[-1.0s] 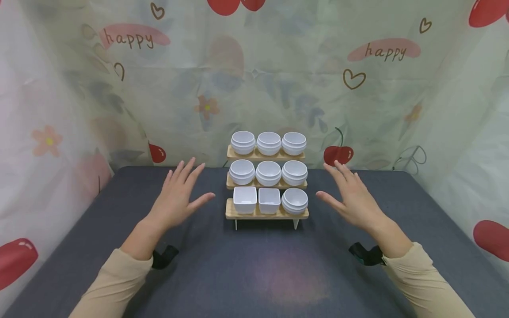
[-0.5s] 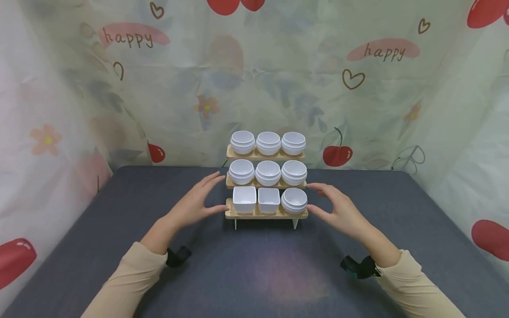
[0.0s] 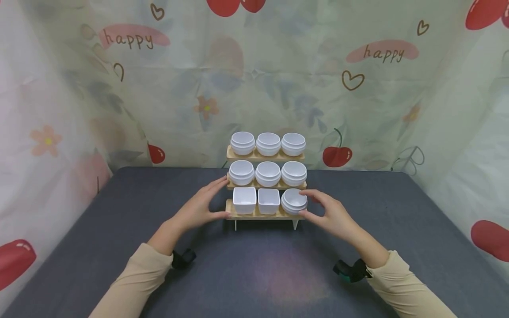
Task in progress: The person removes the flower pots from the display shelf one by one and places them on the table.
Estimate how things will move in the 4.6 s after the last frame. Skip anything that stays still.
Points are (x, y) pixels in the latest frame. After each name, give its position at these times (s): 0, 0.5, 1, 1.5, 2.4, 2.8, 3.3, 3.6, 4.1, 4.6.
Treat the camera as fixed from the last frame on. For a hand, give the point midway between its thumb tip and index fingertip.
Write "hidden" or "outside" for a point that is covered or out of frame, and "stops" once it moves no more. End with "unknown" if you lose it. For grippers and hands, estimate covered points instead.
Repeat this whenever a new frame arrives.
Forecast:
round white flower pot: (293, 201) (294, 202) (294, 201) (297, 199) (302, 196) (297, 196) (286, 205) (277, 213) (268, 218) (261, 223)
right hand: (299, 202) (296, 204) (298, 207) (301, 205) (306, 203) (302, 204) (293, 213) (283, 220) (274, 224) (268, 229)

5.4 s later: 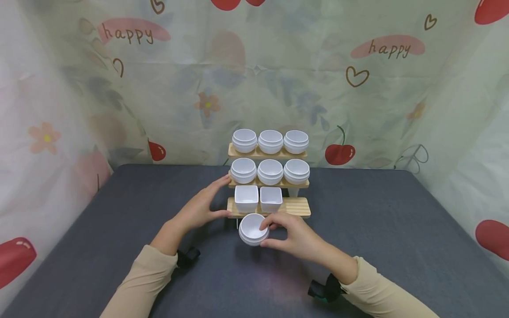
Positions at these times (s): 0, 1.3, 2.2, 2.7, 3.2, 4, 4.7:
round white flower pot: (254, 229) (237, 239) (230, 239) stops
right hand: (261, 235) (245, 243) (238, 244) (237, 244) (235, 244) (236, 244) (237, 237)

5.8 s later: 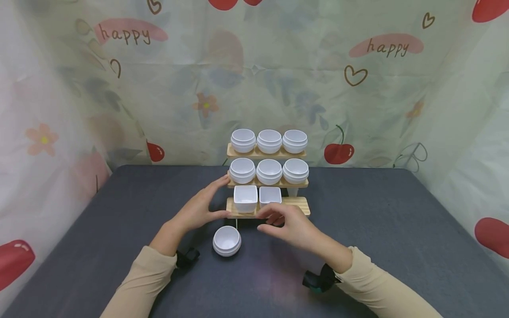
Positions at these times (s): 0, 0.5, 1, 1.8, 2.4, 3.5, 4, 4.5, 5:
right hand: (258, 220) (276, 200) (278, 198) (276, 201) (276, 202) (278, 202) (279, 203) stops

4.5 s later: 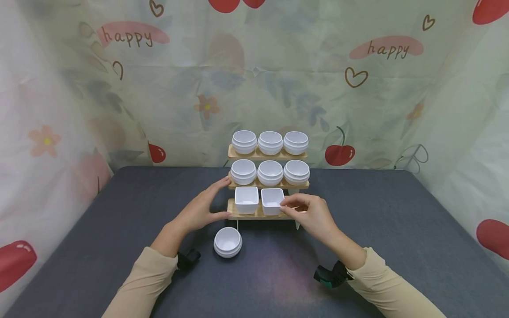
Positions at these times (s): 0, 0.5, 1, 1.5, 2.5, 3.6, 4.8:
square white flower pot: (273, 201) (273, 205) (273, 208) (273, 212) (270, 220) (265, 228) (258, 237)
right hand: (280, 205) (280, 208) (281, 211) (281, 216) (278, 223) (273, 232) (267, 239)

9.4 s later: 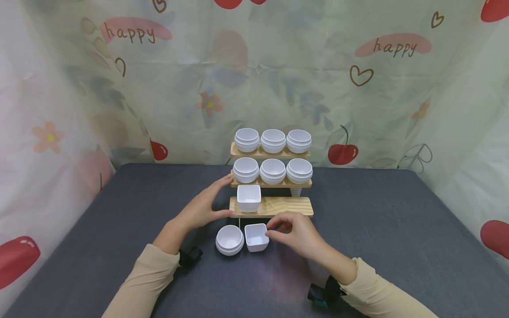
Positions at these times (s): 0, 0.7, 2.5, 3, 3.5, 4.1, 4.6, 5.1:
square white flower pot: (249, 198) (249, 198) (248, 199) (248, 198) (250, 199) (253, 201) (257, 202) (258, 202)
right hand: (266, 229) (263, 207) (256, 202) (256, 202) (259, 202) (262, 204) (264, 205) (267, 207)

